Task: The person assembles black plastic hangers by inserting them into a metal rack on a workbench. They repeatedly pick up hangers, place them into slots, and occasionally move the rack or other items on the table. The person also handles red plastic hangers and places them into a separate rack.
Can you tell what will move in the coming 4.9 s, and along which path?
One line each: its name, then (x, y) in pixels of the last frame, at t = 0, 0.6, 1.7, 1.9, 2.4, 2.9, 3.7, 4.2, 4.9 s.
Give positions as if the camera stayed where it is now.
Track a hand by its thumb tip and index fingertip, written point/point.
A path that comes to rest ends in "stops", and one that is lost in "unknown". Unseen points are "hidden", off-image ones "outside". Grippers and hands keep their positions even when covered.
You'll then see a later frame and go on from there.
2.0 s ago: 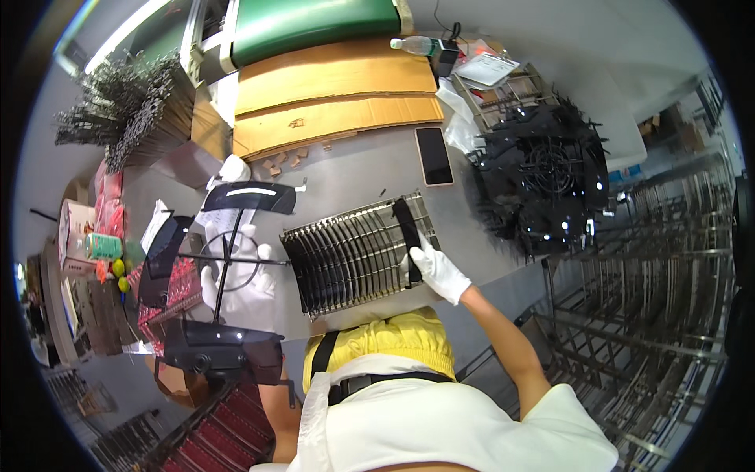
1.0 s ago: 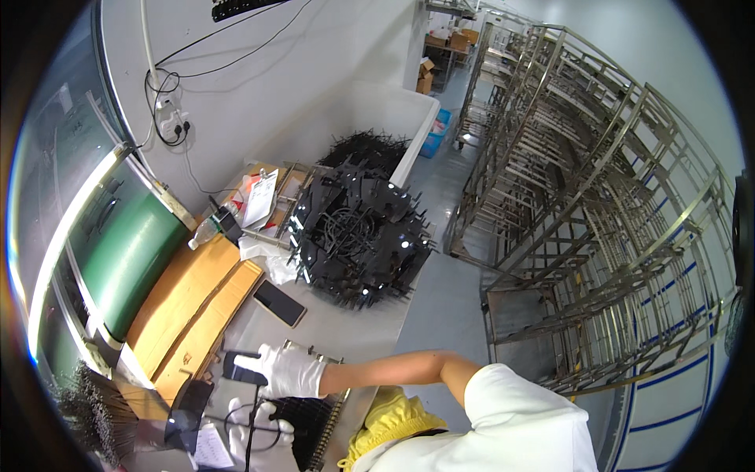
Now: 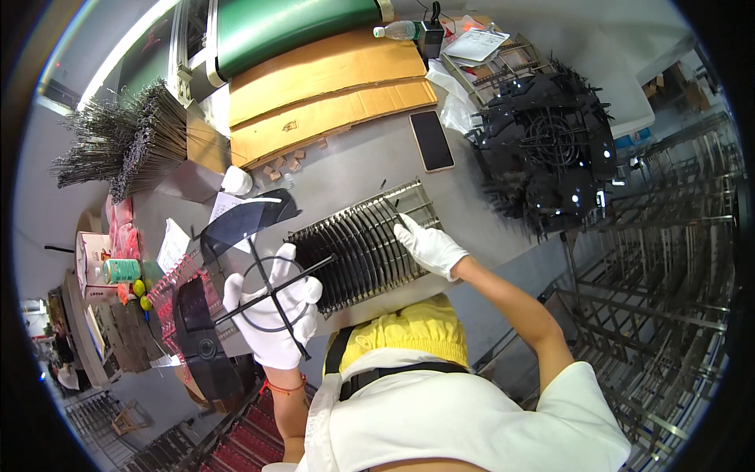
black plastic ring-and-cross frame: (271, 291) (361, 297) (243, 313) (219, 296) (171, 286) (239, 307) (239, 281) (417, 229) hidden
curved black plastic panel: (245, 221) (350, 192) (420, 205) (415, 219) (412, 217) hidden hidden hidden hidden
curved black plastic panel: (205, 342) (253, 290) (205, 353) (196, 368) (224, 366) (335, 264) (415, 222) hidden hidden
left hand: (230, 277)/(286, 243) (333, 256)/(396, 268) (224, 294)/(254, 266) (194, 289)/(225, 248) (149, 296)/(146, 253) (274, 290)/(204, 284) (263, 294)/(210, 274) (394, 282)/(360, 213) (344, 262)/(306, 215)
right hand: (402, 231)/(408, 215) (384, 214)/(355, 181) (427, 214)/(424, 203) (422, 240)/(420, 233) (420, 238)/(421, 238) (368, 244)/(370, 196) (419, 249)/(422, 233) (436, 211)/(427, 229) (586, 151)/(607, 127)

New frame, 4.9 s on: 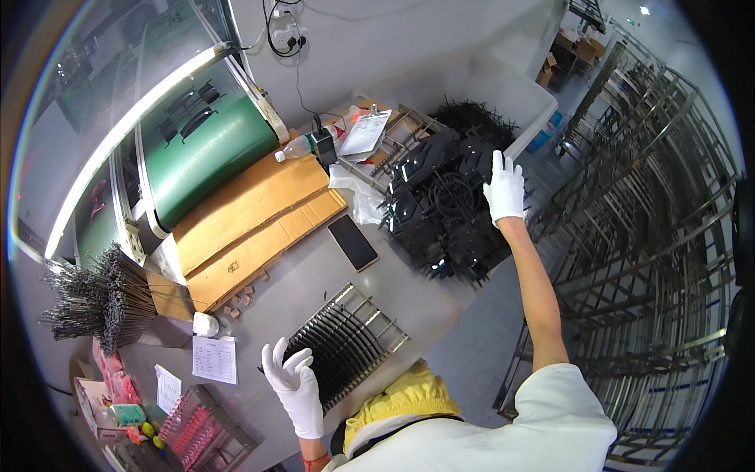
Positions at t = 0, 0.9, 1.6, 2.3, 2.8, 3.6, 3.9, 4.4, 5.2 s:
black plastic ring-and-cross frame: (454, 198) (245, 344) (259, 365) (268, 381) (324, 378) (196, 388) (199, 395) (212, 399) (237, 384)
curved black plastic panel: (486, 177) (369, 304) hidden hidden hidden hidden hidden hidden hidden
curved black plastic panel: hidden (240, 295) (261, 312) (365, 312) hidden hidden hidden hidden hidden
curved black plastic panel: hidden (178, 359) (187, 362) (224, 341) (294, 307) (368, 308) (373, 307) hidden hidden
curved black plastic panel: hidden (270, 418) (255, 440) (220, 442) (231, 386) (242, 450) (273, 436) (305, 369) (378, 305)
left hand: (306, 371)/(263, 343) (226, 349)/(219, 312) (231, 368)/(238, 328) (229, 375)/(266, 342) (293, 353)/(341, 351) (180, 393)/(184, 357) (192, 407)/(175, 374) (211, 374)/(186, 373) (269, 374)/(200, 375)
right hand: (488, 186)/(498, 153) (377, 314)/(369, 309) (342, 321)/(349, 283) (372, 326)/(378, 318) (355, 340)/(311, 292) (377, 310)/(375, 298) (383, 315)/(381, 309) (328, 300)/(347, 267) (382, 312)/(382, 301)

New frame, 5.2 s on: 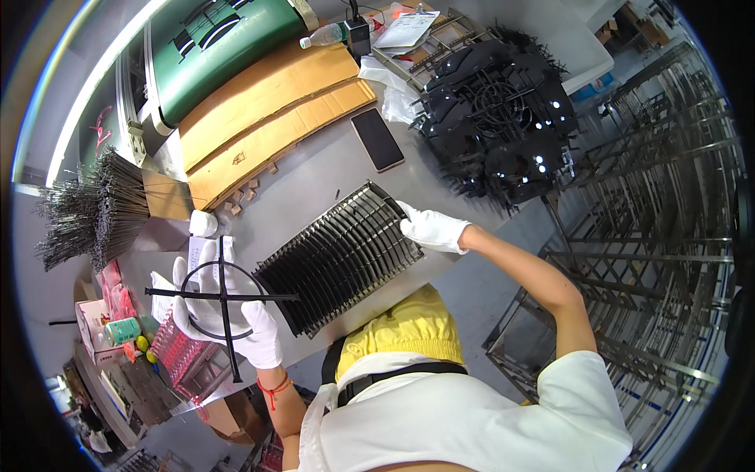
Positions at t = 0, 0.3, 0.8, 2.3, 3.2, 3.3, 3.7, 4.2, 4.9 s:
slotted metal rack filled with black panels: (339, 258) (339, 258) (339, 258) (335, 229) (331, 231) (334, 231) (333, 234) (335, 229) (335, 239)
black plastic ring-and-cross frame: (223, 296) (284, 257) hidden hidden hidden hidden hidden hidden hidden
thin metal rod: hidden hidden hidden (282, 354) (277, 337) (283, 333) (297, 317) (303, 311) (324, 297)
left hand: (254, 290)/(172, 290) (294, 289)/(275, 269) (103, 205)/(101, 201) (242, 371)/(249, 365) (277, 331)/(285, 329) (277, 330)/(285, 330) (267, 332)/(278, 329) (271, 325)/(282, 323) (316, 311)/(317, 315)
right hand: (400, 223)/(402, 211) (356, 215)/(349, 230) (552, 19)/(544, 7) (417, 218)/(417, 211) (418, 212)/(418, 211) (417, 212)/(418, 211) (415, 216)/(417, 219) (413, 218)/(407, 208) (414, 226)/(411, 199)

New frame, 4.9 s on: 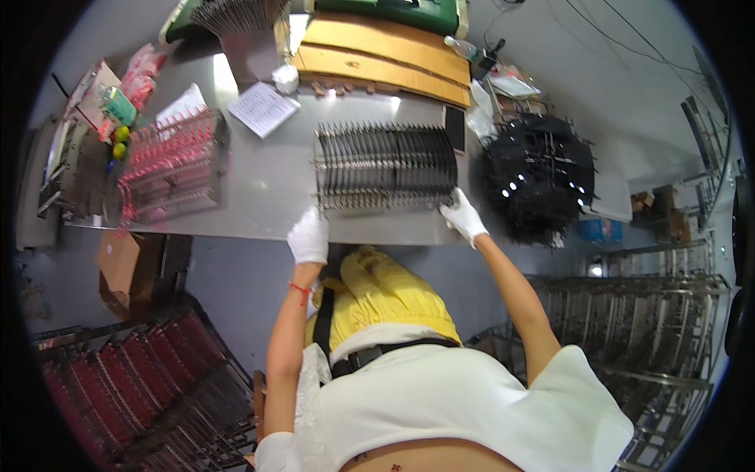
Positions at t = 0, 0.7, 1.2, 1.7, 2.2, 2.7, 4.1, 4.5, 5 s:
slotted metal rack filled with black panels: (385, 168) (378, 190) (384, 201) (399, 202) (415, 199) (417, 199) (404, 176) (407, 172) (404, 76)
thin metal rod: hidden hidden (255, 7) (282, 111) (321, 105) (325, 131) hidden hidden hidden
left hand: (319, 215)/(316, 219) outside outside (214, 80)/(223, 79) (293, 78)/(301, 84) (342, 132)/(341, 139) (312, 233)/(314, 243) (400, 255)/(406, 240) (371, 101)/(384, 113)
right hand: (443, 206)/(449, 189) (431, 236)/(443, 239) (436, 248)/(444, 249) (440, 256)/(448, 255) (454, 258)/(456, 255) (453, 263)/(455, 261) (471, 161)/(465, 153) (366, 103)/(370, 105) (423, 84)/(421, 82)

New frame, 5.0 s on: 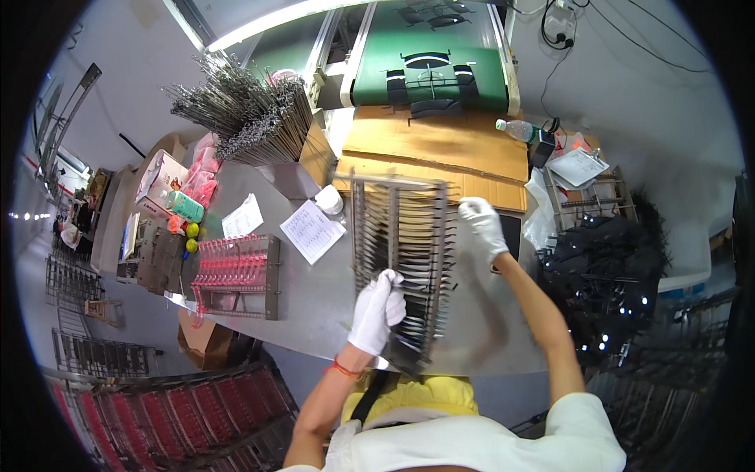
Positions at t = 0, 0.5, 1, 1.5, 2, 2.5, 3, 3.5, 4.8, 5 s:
slotted metal rack filled with black panels: (401, 265) (378, 271) (388, 288) (488, 231) hidden hidden hidden hidden hidden hidden
left hand: (384, 273)/(400, 282) (398, 279)/(407, 285) (383, 297)/(376, 311) (296, 250)/(267, 192) (245, 282)/(232, 267) (279, 281)/(283, 262) (463, 426)/(463, 424) (492, 455)/(503, 454) (552, 426)/(559, 421) (557, 432)/(560, 431)
right hand: (464, 205)/(463, 201) (412, 294)/(414, 285) (541, 264)/(512, 243) (673, 287)/(633, 304) unknown

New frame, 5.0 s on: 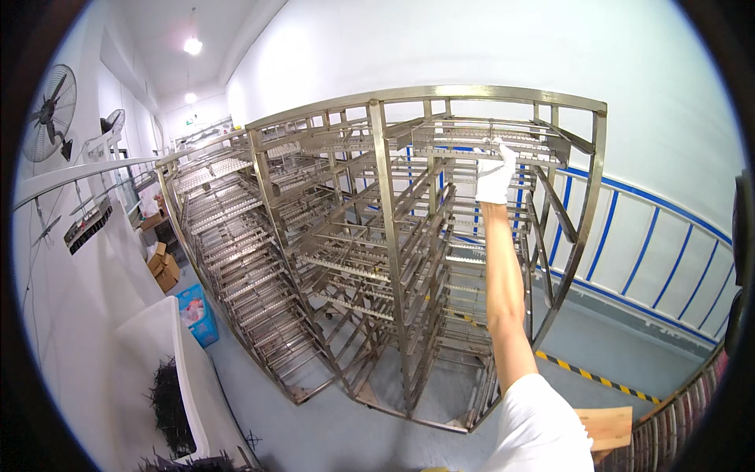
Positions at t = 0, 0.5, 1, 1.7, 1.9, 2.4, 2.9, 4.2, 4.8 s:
empty slotted metal rack: (490, 142) (464, 279) hidden hidden hidden hidden hidden hidden hidden
right hand: (503, 145)/(503, 136) (520, 321)/(532, 279) outside unknown

